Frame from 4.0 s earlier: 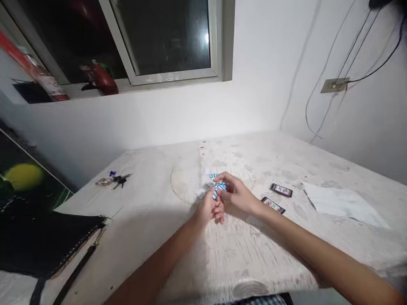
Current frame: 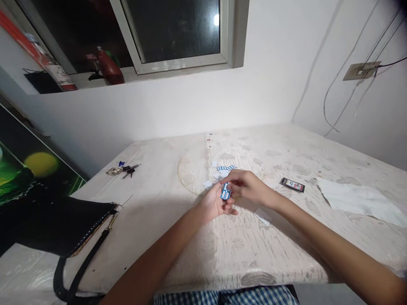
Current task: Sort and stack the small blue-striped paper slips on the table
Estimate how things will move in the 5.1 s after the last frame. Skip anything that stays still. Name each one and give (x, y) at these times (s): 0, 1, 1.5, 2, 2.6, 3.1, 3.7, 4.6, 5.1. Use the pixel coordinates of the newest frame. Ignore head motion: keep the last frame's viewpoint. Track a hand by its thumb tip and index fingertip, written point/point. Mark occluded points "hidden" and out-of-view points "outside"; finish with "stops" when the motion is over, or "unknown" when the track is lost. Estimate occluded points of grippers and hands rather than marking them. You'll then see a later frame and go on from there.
stack of blue-striped paper slips: (226, 192) (209, 178) (219, 186) (223, 190) (224, 190) (230, 182) (233, 183) (213, 177) (201, 171)
left hand: (224, 181)/(231, 190) (209, 175)/(215, 179) (217, 177)/(226, 187) (221, 179)/(229, 186) (221, 178)/(227, 189) (230, 181)/(238, 191) (234, 185)/(243, 193) (216, 186)/(217, 182) (206, 181)/(204, 176)
right hand: (231, 185)/(220, 186) (236, 186)/(234, 190) (227, 181)/(222, 178) (227, 184)/(221, 184) (230, 187)/(221, 183) (232, 178)/(226, 172) (234, 180)/(229, 179) (236, 176)/(230, 169) (236, 186)/(235, 194)

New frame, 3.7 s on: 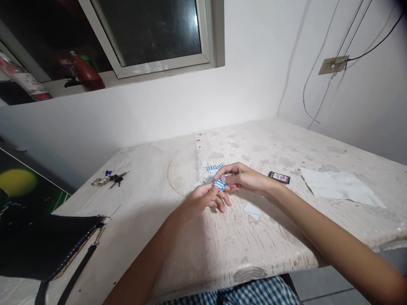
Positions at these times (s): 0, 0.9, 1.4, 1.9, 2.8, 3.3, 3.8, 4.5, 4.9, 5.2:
stack of blue-striped paper slips: (219, 184) (201, 179) (188, 174) (189, 175) (196, 178) (211, 187) (213, 189) (194, 178) (187, 177) (190, 177)
left hand: (220, 186)/(230, 192) (205, 188)/(205, 184) (194, 184)/(192, 179) (196, 184)/(193, 179) (201, 184)/(201, 181) (210, 179)/(219, 189) (210, 178)/(218, 191) (194, 174)/(200, 177) (188, 173)/(193, 175) (191, 173)/(196, 176)
right hand: (220, 180)/(216, 180) (223, 176)/(218, 169) (225, 186)/(225, 193) (229, 188)/(227, 193) (221, 170)/(217, 172) (212, 178)/(210, 174) (215, 183)/(208, 180) (220, 178)/(213, 174) (216, 193)/(215, 197) (225, 186)/(216, 189)

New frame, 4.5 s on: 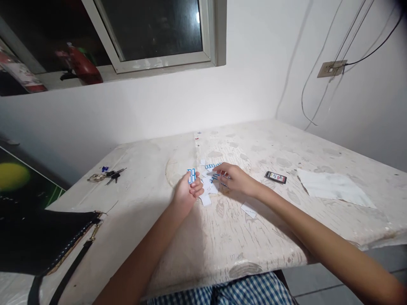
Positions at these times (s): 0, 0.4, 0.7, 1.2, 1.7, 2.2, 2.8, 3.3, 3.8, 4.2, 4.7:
stack of blue-striped paper slips: (192, 176) (186, 175) (189, 175) (208, 189) (211, 188) (211, 187) (194, 177) (205, 182) (207, 187) stops
blue-striped paper slip: hidden hidden hidden hidden hidden hidden (226, 184) (219, 177) (215, 172) hidden hidden
left hand: (193, 172)/(198, 175) (187, 171)/(191, 173) (189, 171)/(195, 174) (210, 180)/(215, 190) (207, 177)/(219, 190) (209, 174)/(217, 190) (194, 172)/(200, 176) (203, 177)/(209, 183) (208, 179)/(214, 188) (209, 180)/(215, 187) (207, 177)/(217, 184)
right hand: (218, 177)/(212, 172) (214, 191)/(213, 195) (223, 184)/(214, 187) (217, 177)/(210, 177) (215, 181)/(206, 184) (214, 183)/(204, 176) (230, 189)/(223, 188) (223, 174)/(215, 178) (215, 175)/(209, 167) (210, 182)/(214, 185) (207, 183)/(214, 181)

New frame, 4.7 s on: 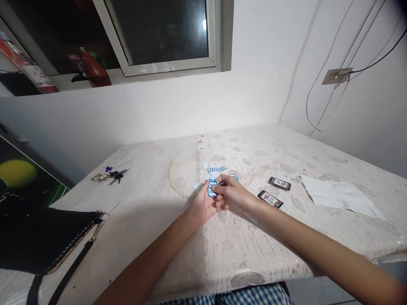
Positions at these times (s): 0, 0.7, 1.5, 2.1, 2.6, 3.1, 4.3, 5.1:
stack of blue-striped paper slips: (212, 188) (215, 189) (201, 181) (198, 179) (205, 184) (216, 196) (207, 186) (206, 186)
blue-striped paper slip: hidden hidden hidden (220, 178) (218, 179) (218, 196) hidden hidden
left hand: (210, 180)/(221, 188) (215, 183)/(220, 192) (201, 177)/(206, 181) (199, 176)/(202, 179) (206, 181)/(211, 185) (217, 188)/(222, 196) (207, 181)/(213, 189) (206, 180)/(212, 188)
right hand: (210, 187)/(217, 185) (216, 184)/(212, 181) (230, 172)/(222, 170) (227, 181)/(217, 172) (224, 175)/(218, 162) (220, 184)/(210, 175) (232, 185)/(229, 181) (235, 171)/(229, 171)

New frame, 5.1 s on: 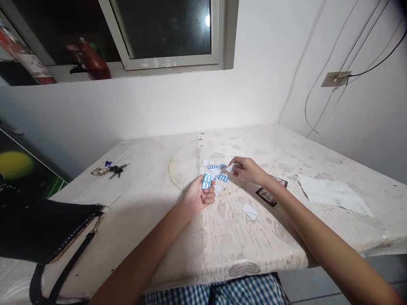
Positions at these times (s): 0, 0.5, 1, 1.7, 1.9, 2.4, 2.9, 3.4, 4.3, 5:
stack of blue-striped paper slips: (207, 181) (207, 182) (216, 189) (216, 188) (216, 190) (217, 188) (223, 180) (221, 179) (221, 180) (218, 184)
blue-striped paper slip: (230, 169) (222, 174) (222, 182) hidden hidden hidden hidden hidden hidden hidden
left hand: (207, 176)/(212, 183) (206, 175)/(213, 182) (217, 181)/(220, 189) (217, 179)/(222, 191) (218, 181)/(223, 191) (215, 177)/(223, 190) (226, 183)/(232, 193) (224, 185)/(226, 191) (220, 185)/(221, 189) (218, 175)/(225, 187)
right hand: (235, 168)/(229, 168) (224, 172)/(219, 168) (220, 186)/(215, 184) (220, 180)/(216, 183) (220, 180)/(214, 183) (219, 186)/(212, 181) (227, 180)/(220, 175) (225, 179)/(218, 177) (223, 181)/(217, 174) (220, 182)/(214, 178)

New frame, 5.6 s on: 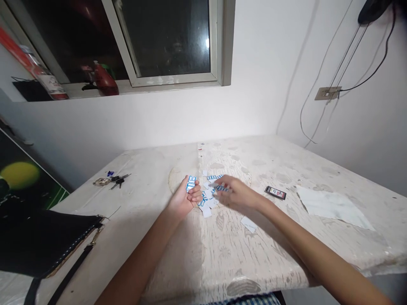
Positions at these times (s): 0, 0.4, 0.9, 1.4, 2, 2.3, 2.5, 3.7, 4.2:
stack of blue-striped paper slips: (191, 184) (188, 183) (209, 205) (206, 194) (193, 187) (193, 187) (192, 188) (215, 223) (205, 215)
black packet with white label: (268, 208) (268, 208) (268, 208) (268, 208) (264, 202) (255, 200) (246, 206) (237, 214) (238, 216)
left hand: (191, 176)/(197, 183) (188, 176)/(193, 183) (214, 193)/(218, 206) (207, 186)/(214, 191) (195, 182)/(200, 182) (194, 182)/(199, 182) (193, 181)/(199, 182) (233, 224)/(226, 236) (222, 211)/(216, 220)
right hand: (217, 192)/(214, 183) (216, 201)/(213, 207) (218, 197)/(205, 201) (254, 169)/(245, 157) (267, 206)/(259, 191) (256, 202)/(252, 195) (244, 208)/(241, 195) (245, 221)/(245, 221) (247, 220)/(244, 223)

